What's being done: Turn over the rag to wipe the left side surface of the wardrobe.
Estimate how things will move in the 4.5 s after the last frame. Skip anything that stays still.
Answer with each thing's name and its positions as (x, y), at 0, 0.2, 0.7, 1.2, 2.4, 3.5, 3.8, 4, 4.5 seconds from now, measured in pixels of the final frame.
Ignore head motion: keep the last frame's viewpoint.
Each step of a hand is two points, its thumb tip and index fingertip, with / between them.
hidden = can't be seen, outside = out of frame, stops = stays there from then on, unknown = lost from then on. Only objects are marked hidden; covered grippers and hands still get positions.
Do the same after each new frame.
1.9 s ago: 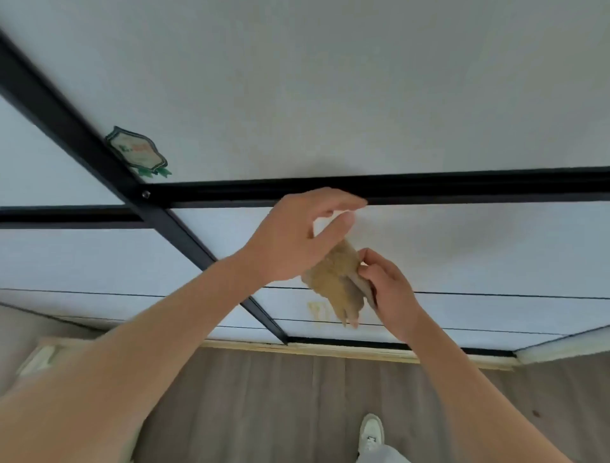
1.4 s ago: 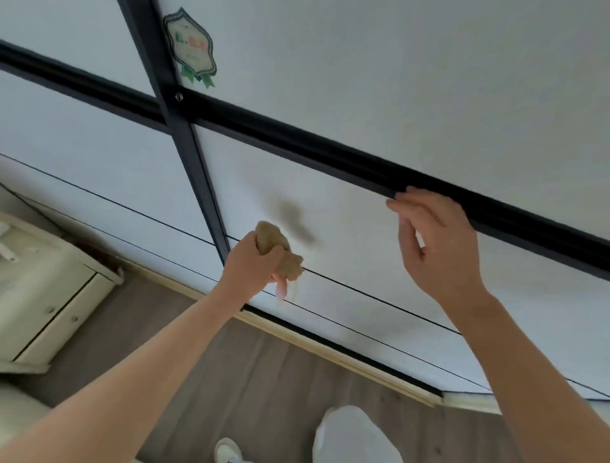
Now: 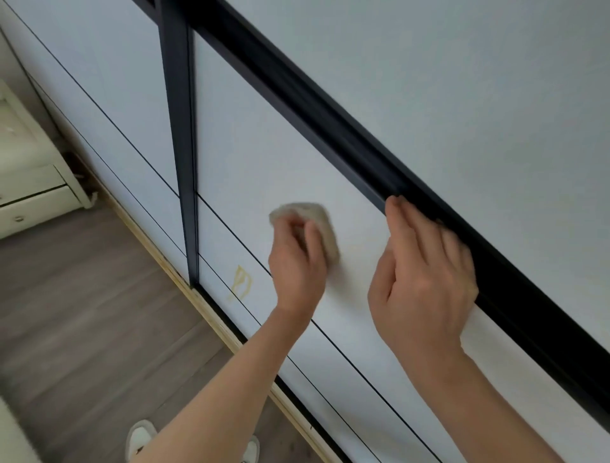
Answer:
beige cleaning rag: (309, 227) (300, 178) (271, 122) (250, 132) (235, 66) (212, 236) (215, 239) (218, 261) (207, 243)
left hand: (305, 224)/(304, 225) (306, 186)/(299, 186) (279, 117)/(274, 127) (245, 128)/(245, 134) (235, 85)/(236, 79) (209, 239)/(210, 241) (215, 240)/(214, 239) (219, 262)/(218, 261) (206, 250)/(207, 242)
right hand: (409, 236)/(399, 199) (352, 169)/(343, 136) (333, 175)/(327, 131) (325, 168)/(326, 130) (344, 175)/(328, 130) (261, 255)/(259, 239) (262, 264)/(263, 244) (262, 275)/(263, 254) (270, 270)/(270, 252)

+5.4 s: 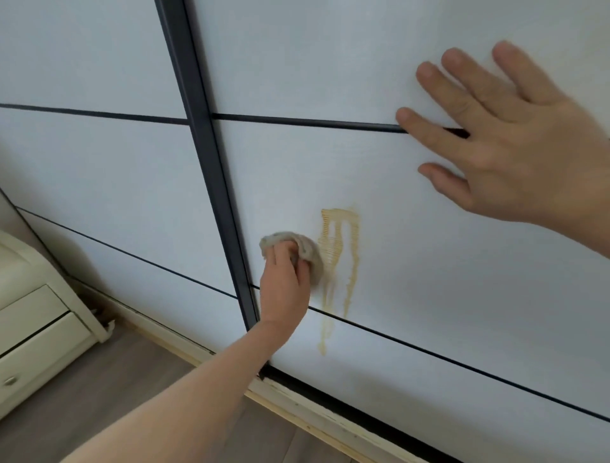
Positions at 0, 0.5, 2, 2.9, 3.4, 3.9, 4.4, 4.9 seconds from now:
beige cleaning rag: (295, 251) (316, 300) (370, 114) (340, 306) (416, 309) (482, 253) (496, 208) (473, 260)
left hand: (298, 256)/(298, 256) (318, 304)/(316, 304) (380, 136)/(375, 125) (337, 329)/(345, 314) (408, 309)/(417, 302) (432, 218)/(463, 201) outside outside
right hand: (429, 153)/(419, 90) (432, 147)/(421, 87) (509, 170)/(509, 108) (512, 170)/(509, 111) (524, 167)/(515, 109) (509, 253)/(456, 240) (515, 225)/(485, 202) (478, 287)/(468, 252)

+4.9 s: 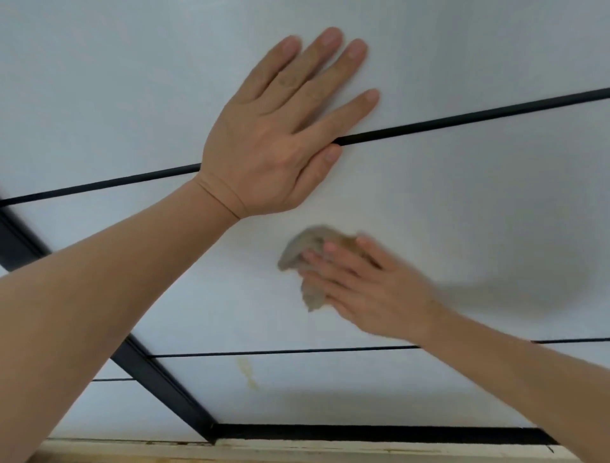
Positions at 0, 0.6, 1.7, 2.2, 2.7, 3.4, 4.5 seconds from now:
beige cleaning rag: (319, 260) (414, 186) (424, 255) (428, 329) (454, 326) (530, 251) (586, 265)
left hand: (334, 129)/(361, 70) (326, 142)/(360, 75) (563, 21)/outside (551, 33)/outside (541, 49)/outside (533, 53)/outside outside
right hand: (335, 281)/(310, 255) (428, 217)/(402, 182) (458, 280)/(419, 258) (459, 341)/(427, 327) (486, 339)/(453, 323) (581, 263)/(537, 243) outside/(587, 252)

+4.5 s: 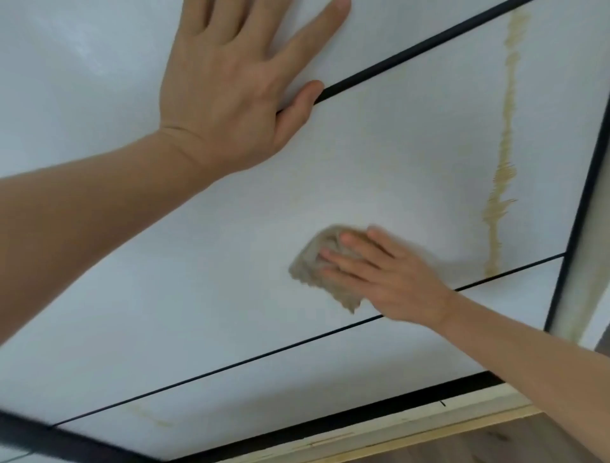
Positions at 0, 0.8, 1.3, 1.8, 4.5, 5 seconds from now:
beige cleaning rag: (329, 263) (402, 134) (447, 31) (491, 9) hidden hidden
left hand: (316, 68)/outside (311, 65)/outside (309, 68)/outside (369, 14)/outside unknown
right hand: (366, 262)/(324, 252) (414, 168)/(408, 127) (472, 82)/(456, 15) (493, 71)/outside unknown

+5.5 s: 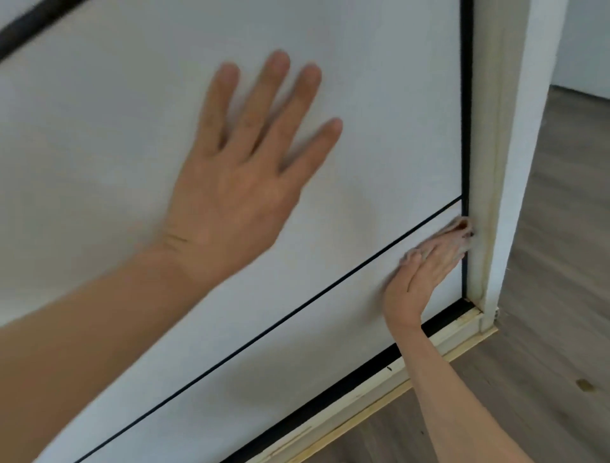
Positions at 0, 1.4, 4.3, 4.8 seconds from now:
beige cleaning rag: hidden (399, 322) hidden (288, 410)

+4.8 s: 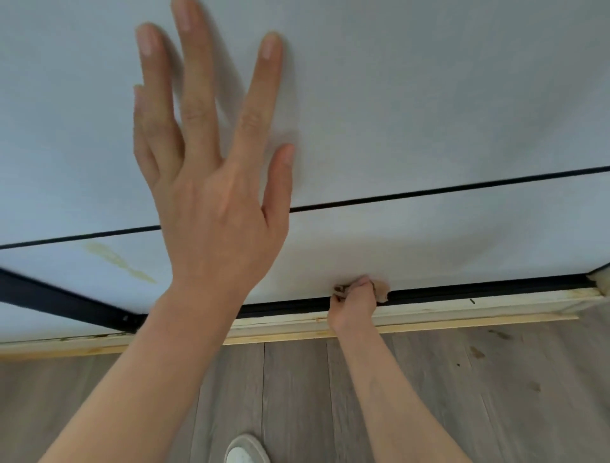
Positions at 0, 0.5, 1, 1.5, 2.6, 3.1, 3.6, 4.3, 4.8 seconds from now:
beige cleaning rag: (362, 290) (377, 295) (349, 248) (349, 262) (297, 256) (279, 282) (260, 300) (231, 282) (243, 293)
left hand: (270, 135)/(248, 56) (354, 320)/(360, 317) (349, 261)/(342, 254) (350, 260)/(336, 255) (300, 248)/(287, 240) (272, 276)/(262, 272) (249, 293)/(244, 291) (216, 260)/(209, 258) (227, 281)/(228, 281)
right hand: (368, 281)/(359, 260) (386, 300)/(371, 286) (394, 168)/(389, 191) (405, 173)/(397, 197) (352, 159)/(335, 196) (333, 160)/(325, 195) (253, 189)/(271, 211) (253, 183)/(261, 207) (166, 209)/(211, 231)

